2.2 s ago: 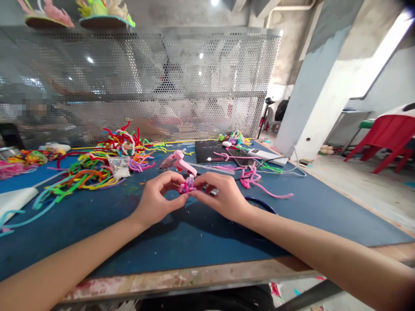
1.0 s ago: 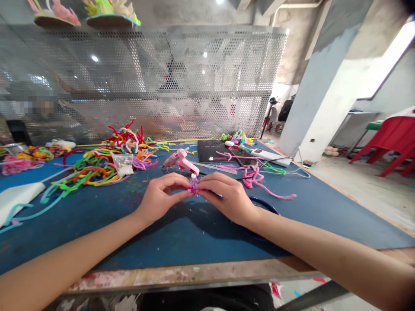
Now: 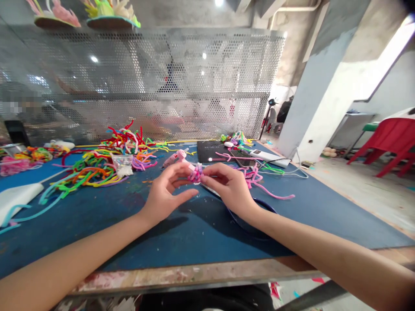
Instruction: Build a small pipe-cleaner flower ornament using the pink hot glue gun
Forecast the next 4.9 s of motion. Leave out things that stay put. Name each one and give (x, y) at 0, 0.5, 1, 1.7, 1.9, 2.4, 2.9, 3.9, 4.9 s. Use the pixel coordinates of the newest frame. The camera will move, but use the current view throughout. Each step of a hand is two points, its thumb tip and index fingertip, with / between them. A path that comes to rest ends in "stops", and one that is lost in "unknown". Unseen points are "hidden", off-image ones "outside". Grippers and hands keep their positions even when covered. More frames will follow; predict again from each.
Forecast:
pink and purple pipe-cleaner flower ornament: (196, 175) (196, 176) (197, 175) (196, 180) (196, 179) (198, 180) (195, 177) (197, 181) (196, 189)
left hand: (196, 190)/(191, 170) (191, 182)/(191, 178) (194, 180)/(192, 175) (195, 187)/(192, 185) (194, 187)/(193, 181) (192, 189)/(194, 182) (192, 183)/(188, 173) (195, 180)/(198, 175) (200, 192)/(200, 186)
right hand: (201, 179)/(202, 177) (201, 181)/(203, 177) (198, 183)/(201, 177) (199, 187)/(199, 183) (200, 186)/(199, 183) (202, 190)/(198, 184) (203, 187)/(202, 179) (204, 182)/(202, 180) (203, 193)/(200, 191)

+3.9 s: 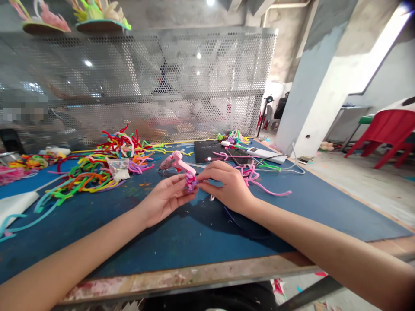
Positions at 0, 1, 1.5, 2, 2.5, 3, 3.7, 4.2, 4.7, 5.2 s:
pink and purple pipe-cleaner flower ornament: (191, 182) (191, 190) (190, 182) (184, 179) (182, 178) (183, 176) (191, 179) (190, 182) (191, 183) (197, 179)
left hand: (189, 181)/(193, 176) (195, 193)/(195, 187) (189, 178)/(192, 179) (188, 189)/(184, 179) (185, 189)/(177, 179) (181, 179)/(182, 172) (191, 191)/(186, 179) (188, 181)/(188, 178) (188, 181)/(188, 180) (179, 172)/(182, 172)
right hand: (199, 183)/(196, 181) (198, 194)/(195, 193) (195, 183)/(195, 177) (212, 183)/(211, 179) (222, 196)/(216, 182) (190, 192)/(187, 170) (192, 182)/(199, 181) (188, 190)/(194, 187) (187, 192)/(195, 188) (203, 174)/(195, 172)

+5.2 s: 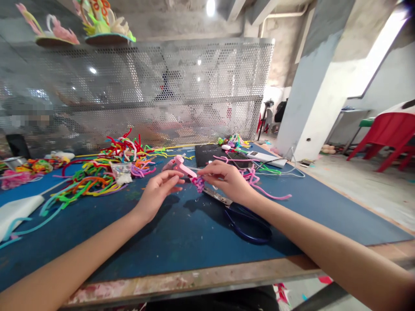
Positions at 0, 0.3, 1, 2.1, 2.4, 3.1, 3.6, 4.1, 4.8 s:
pink and purple pipe-cleaner flower ornament: (198, 183) (201, 204) (202, 206) (174, 173) (172, 171) (170, 176) (174, 181) (180, 183) (182, 186)
blue-handled scissors: (233, 208) (233, 208) (233, 208) (232, 205) (237, 206) (226, 170) (201, 184) (209, 183) (209, 186)
left hand: (181, 176)/(184, 176) (189, 187)/(190, 187) (202, 218)/(205, 200) (178, 175)/(175, 172) (173, 173)/(170, 169) (172, 178)/(168, 172) (177, 182)/(174, 176) (180, 181)/(177, 178) (184, 185)/(179, 181)
right hand: (204, 178)/(197, 176) (203, 195)/(200, 197) (207, 210)/(209, 209) (230, 207)/(235, 199) (245, 214)/(250, 213) (215, 187)/(231, 172) (192, 199)/(214, 187) (201, 193)/(220, 187) (200, 203)/(220, 187)

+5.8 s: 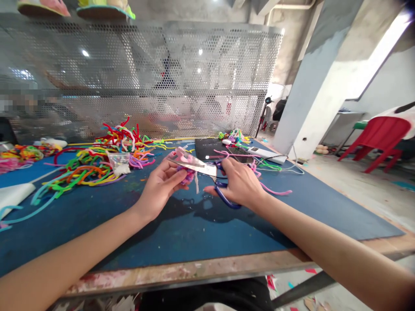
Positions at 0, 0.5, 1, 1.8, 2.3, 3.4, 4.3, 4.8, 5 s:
pink and purple pipe-cleaner flower ornament: (187, 176) (169, 160) (185, 177) (194, 177) (195, 181) (191, 179) (195, 176) (188, 196) (189, 195)
blue-handled scissors: (215, 172) (223, 195) stops
left hand: (188, 173)/(182, 171) (167, 158)/(166, 154) (188, 175)/(190, 169) (196, 180)/(194, 173) (193, 181)/(195, 173) (191, 175)/(196, 176) (200, 186)/(197, 170) (200, 201)/(199, 194) (196, 197)/(197, 199)
right hand: (206, 184)/(223, 175) (237, 198)/(226, 184) (197, 176)/(185, 173) (244, 155)/(234, 182) (203, 185)/(197, 176) (200, 182)/(198, 180) (201, 180)/(201, 181) (194, 194)/(187, 192) (196, 193)/(188, 189)

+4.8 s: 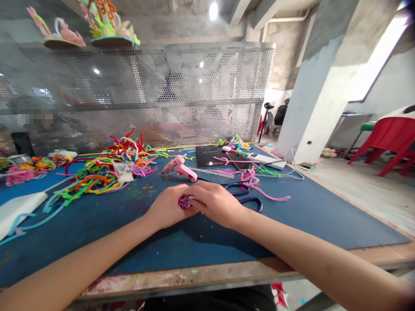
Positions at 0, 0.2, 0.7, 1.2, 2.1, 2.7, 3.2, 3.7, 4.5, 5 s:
pink and purple pipe-cleaner flower ornament: (185, 202) (187, 202) (176, 189) (186, 182) (186, 184) (196, 184) (195, 189) (197, 186) (177, 167) (187, 166)
left hand: (197, 208)/(196, 201) (193, 204)/(195, 205) (182, 175)/(181, 187) (189, 186)/(190, 180) (182, 175)/(194, 185) (191, 169)/(195, 177) (194, 170)/(198, 187) (199, 167)/(200, 184) (171, 148)/(183, 158) (185, 169)/(190, 165)
right hand: (191, 201)/(184, 199) (192, 200)/(185, 196) (205, 184)/(200, 175) (203, 188)/(200, 183) (187, 191)/(190, 198) (212, 155)/(201, 173) (206, 158)/(191, 176) (211, 154)/(197, 176) (182, 169)/(184, 166) (192, 166)/(191, 168)

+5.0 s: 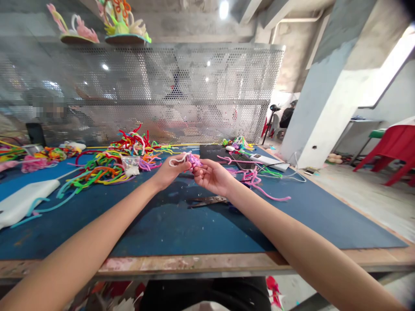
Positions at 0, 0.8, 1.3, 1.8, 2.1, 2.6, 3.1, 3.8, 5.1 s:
pink and purple pipe-cleaner flower ornament: (193, 162) (193, 162) (190, 161) (194, 158) (196, 159) (195, 158) (195, 171) (194, 169) (204, 174)
left hand: (192, 164)/(196, 160) (197, 164)/(197, 164) (189, 154)/(190, 161) (195, 165)/(192, 156) (196, 165)/(196, 163) (195, 160)/(192, 158) (186, 154)/(186, 153) (200, 145)/(202, 148) (211, 139)/(193, 146)
right hand: (198, 161)/(197, 163) (195, 160)/(195, 172) (194, 164)/(193, 160) (197, 164)/(195, 158) (200, 165)/(197, 169) (198, 161)/(200, 158) (199, 177)/(196, 167) (211, 147)/(209, 156) (196, 156)/(198, 175)

